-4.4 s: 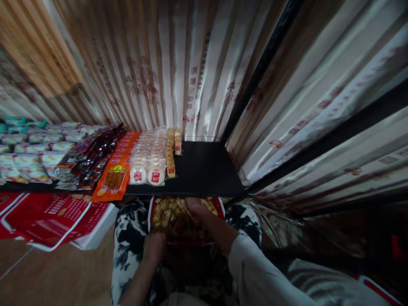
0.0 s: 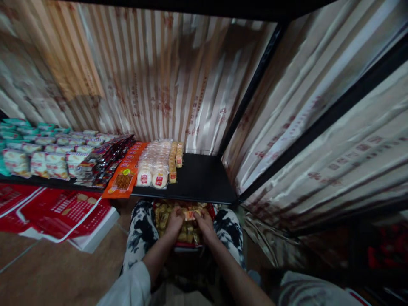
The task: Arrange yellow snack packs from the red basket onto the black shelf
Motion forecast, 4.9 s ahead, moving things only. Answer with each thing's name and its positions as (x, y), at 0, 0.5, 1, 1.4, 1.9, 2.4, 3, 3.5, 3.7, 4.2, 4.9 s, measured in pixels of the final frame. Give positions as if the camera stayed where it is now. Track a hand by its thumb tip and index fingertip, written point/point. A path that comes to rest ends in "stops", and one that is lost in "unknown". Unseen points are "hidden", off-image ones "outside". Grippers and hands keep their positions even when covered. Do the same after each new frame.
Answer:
yellow snack pack: (190, 214) (183, 205) (189, 177) (182, 163) stops
yellow snack pack: hidden hidden hidden hidden hidden hidden hidden hidden hidden (176, 207) (184, 193)
left hand: (185, 215)/(183, 207) (179, 204)/(182, 196) (191, 183)/(188, 175) (187, 169)/(183, 167) unknown
right hand: (194, 212)/(195, 212) (188, 209)/(187, 204) (190, 179)/(190, 177) (184, 166)/(184, 164) (183, 167)/(183, 163) (186, 173)/(186, 168) (177, 214)/(173, 211) unknown

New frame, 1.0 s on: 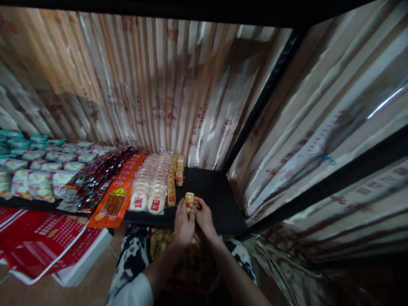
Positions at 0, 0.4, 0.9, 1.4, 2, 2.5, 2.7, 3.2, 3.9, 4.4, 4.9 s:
yellow snack pack: (189, 201) (181, 182) (180, 180) (179, 183) stops
yellow snack pack: hidden hidden hidden hidden hidden hidden hidden (172, 242) (183, 225) (188, 213) (186, 208)
left hand: (191, 211)/(188, 199) (187, 190)/(183, 187) unknown
right hand: (191, 203)/(191, 200) (184, 186)/(184, 183) (182, 187)/(183, 180) (186, 194)/(186, 187) (174, 247)/(170, 243) unknown

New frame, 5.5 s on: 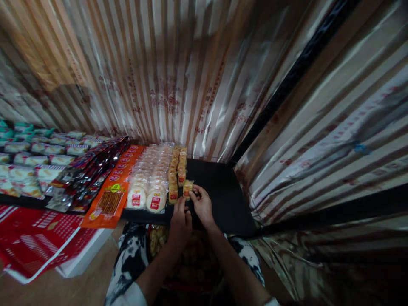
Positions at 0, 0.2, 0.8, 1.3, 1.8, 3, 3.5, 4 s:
yellow snack pack: (187, 190) (184, 184) (181, 179) (181, 180) (181, 184) (181, 184) (181, 184) hidden
yellow snack pack: hidden hidden hidden hidden hidden (176, 244) (186, 213) (184, 188)
left hand: (187, 211)/(186, 197) (187, 206)/(185, 195) (185, 198)/(183, 189) (186, 198)/(183, 189) (177, 238)/(183, 232) (173, 256)/(173, 259) (186, 224)/(184, 217) (186, 210)/(184, 198)
right hand: (191, 192)/(191, 187) (187, 187)/(188, 183) (184, 185)/(184, 180) (185, 186)/(183, 182) (191, 216)/(188, 209) (183, 250)/(181, 239) (191, 220)/(191, 211) (188, 194)/(188, 187)

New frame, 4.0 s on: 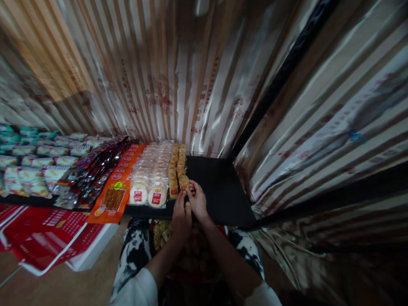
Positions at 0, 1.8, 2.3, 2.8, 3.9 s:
yellow snack pack: hidden hidden hidden (193, 238) (208, 181)
left hand: (186, 204)/(184, 193) (198, 244)/(200, 238) (198, 249)/(201, 240) (190, 240)/(188, 227) (202, 192)/(197, 186)
right hand: (188, 189)/(188, 182) (204, 240)/(199, 233) (204, 239)/(199, 232) (196, 242)/(194, 239) (208, 182)/(211, 174)

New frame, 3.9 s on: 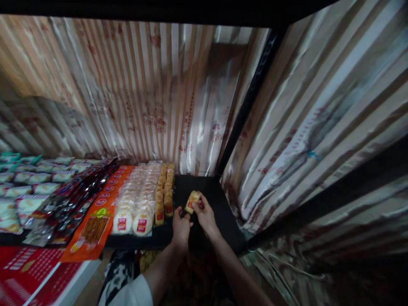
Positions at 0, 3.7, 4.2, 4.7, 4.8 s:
yellow snack pack: (193, 201) (176, 171) stops
right hand: (193, 203)/(196, 194) (168, 293)/(167, 290) (156, 247)/(154, 240) (159, 262)/(154, 256) (160, 266)/(154, 259)

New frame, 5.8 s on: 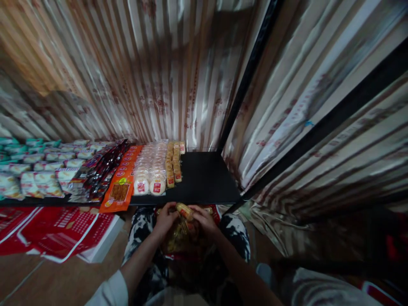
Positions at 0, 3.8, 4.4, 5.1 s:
yellow snack pack: (185, 211) (183, 150) stops
yellow snack pack: hidden hidden (188, 209) (195, 199)
left hand: (179, 212)/(177, 205) (193, 216)/(193, 212) (181, 206)/(179, 204) (190, 197)/(186, 199)
right hand: (191, 214)/(186, 209) (199, 220)/(193, 210) (194, 221)/(190, 203) (201, 201)/(196, 202)

